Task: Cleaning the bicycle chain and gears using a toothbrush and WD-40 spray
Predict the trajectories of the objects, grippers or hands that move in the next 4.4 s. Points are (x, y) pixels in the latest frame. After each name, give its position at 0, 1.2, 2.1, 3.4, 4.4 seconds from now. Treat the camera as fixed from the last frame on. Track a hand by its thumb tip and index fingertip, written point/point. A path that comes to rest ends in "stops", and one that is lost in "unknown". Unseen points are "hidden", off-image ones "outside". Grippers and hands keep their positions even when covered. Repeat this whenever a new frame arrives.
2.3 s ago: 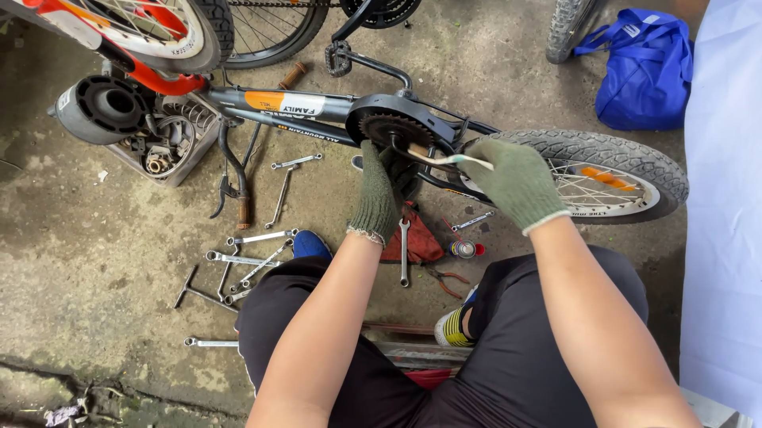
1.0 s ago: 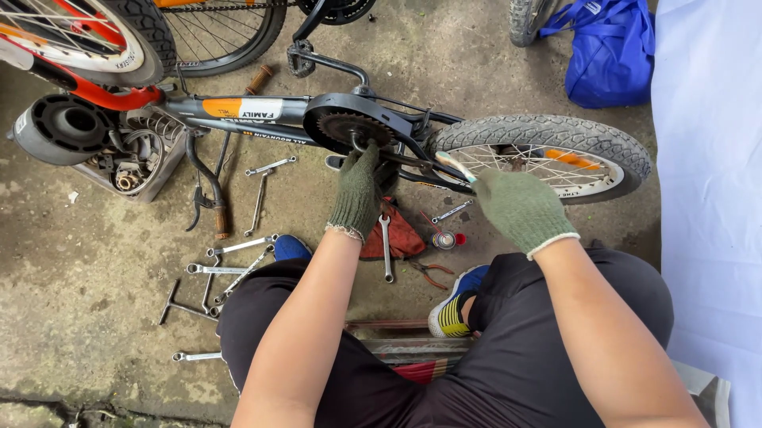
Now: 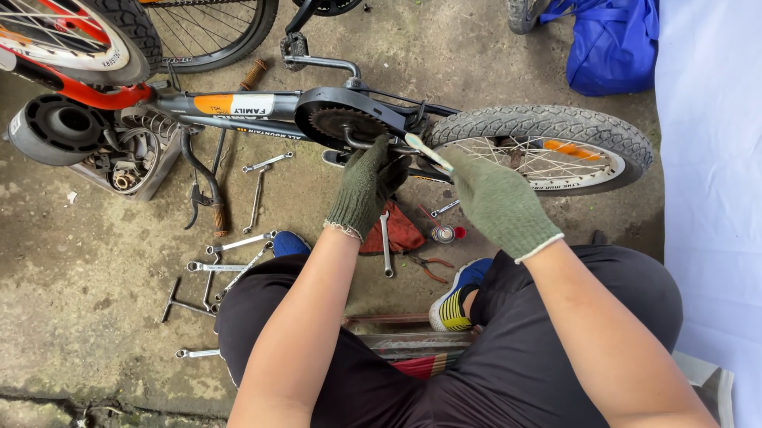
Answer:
white and green toothbrush: (435, 156) (448, 148) (448, 174) (439, 168) (445, 172)
right hand: (457, 178)/(443, 155) (466, 169)/(455, 149) (474, 180)/(460, 168) (459, 169)/(437, 155) (474, 177)/(454, 163)

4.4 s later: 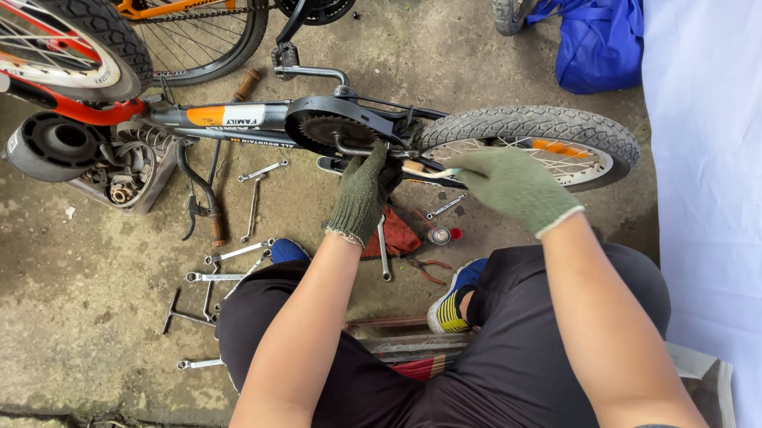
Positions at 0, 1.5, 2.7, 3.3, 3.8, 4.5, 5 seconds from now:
white and green toothbrush: (437, 175) (459, 153) (431, 166) (437, 162) (445, 159) (431, 173) (433, 167)
right hand: (466, 179)/(445, 166) (495, 155)/(474, 140) (457, 168)/(444, 159) (462, 164)/(449, 154) (474, 166)/(462, 150) (457, 176)/(444, 164) (460, 169)/(448, 155)

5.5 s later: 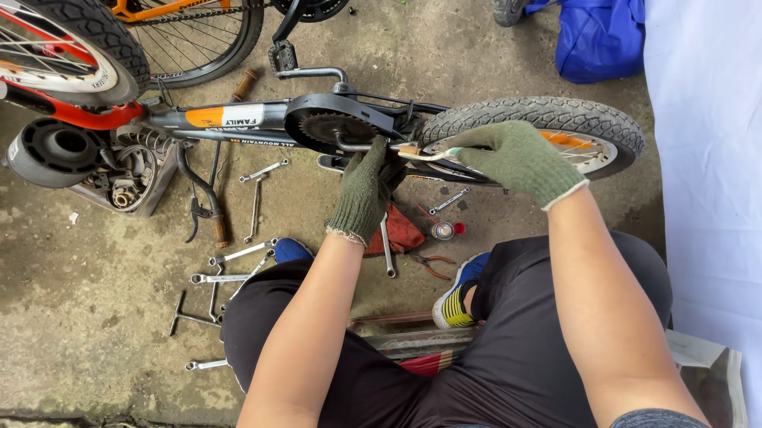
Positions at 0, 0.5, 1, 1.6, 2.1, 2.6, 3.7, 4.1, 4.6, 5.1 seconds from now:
white and green toothbrush: (435, 157) (438, 157) (438, 159) (451, 153) (445, 150) (465, 124) (424, 158) (415, 122) (416, 112) (392, 108)
left hand: (377, 143)/(376, 147) (377, 144)/(376, 146) (406, 163)/(391, 146) (379, 143)/(380, 147) (380, 145)/(380, 148) (378, 139)/(380, 145) (389, 151)/(378, 136) (370, 140)/(366, 126) (365, 137)/(358, 124) (364, 136)/(355, 123)
right hand: (465, 161)/(452, 148) (465, 163)/(453, 147) (466, 161)/(449, 150) (482, 155)/(474, 139) (476, 157)/(466, 140) (495, 131)/(482, 115) (439, 169)/(433, 156) (433, 148)/(424, 137) (434, 128)/(424, 125) (414, 137)/(407, 116)

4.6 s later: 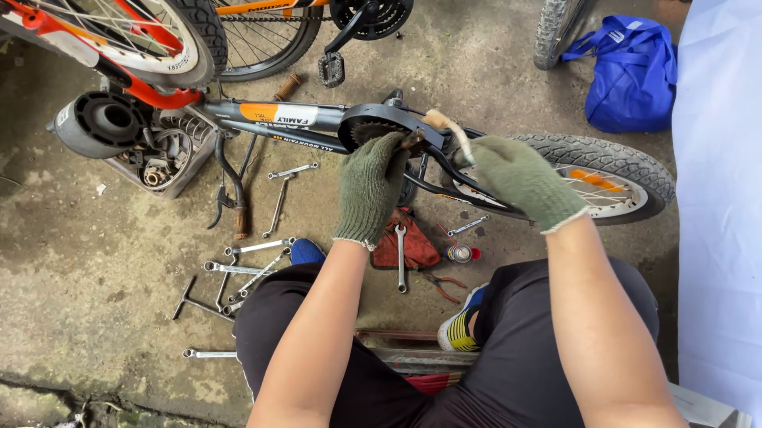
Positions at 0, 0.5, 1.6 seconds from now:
white and green toothbrush: (458, 132) (440, 124) (488, 134)
left hand: (409, 147)/(404, 135) (406, 147)/(400, 133) (393, 143)/(397, 123)
right hand: (475, 148)/(463, 145) (458, 154)/(453, 133) (498, 174)/(494, 151)

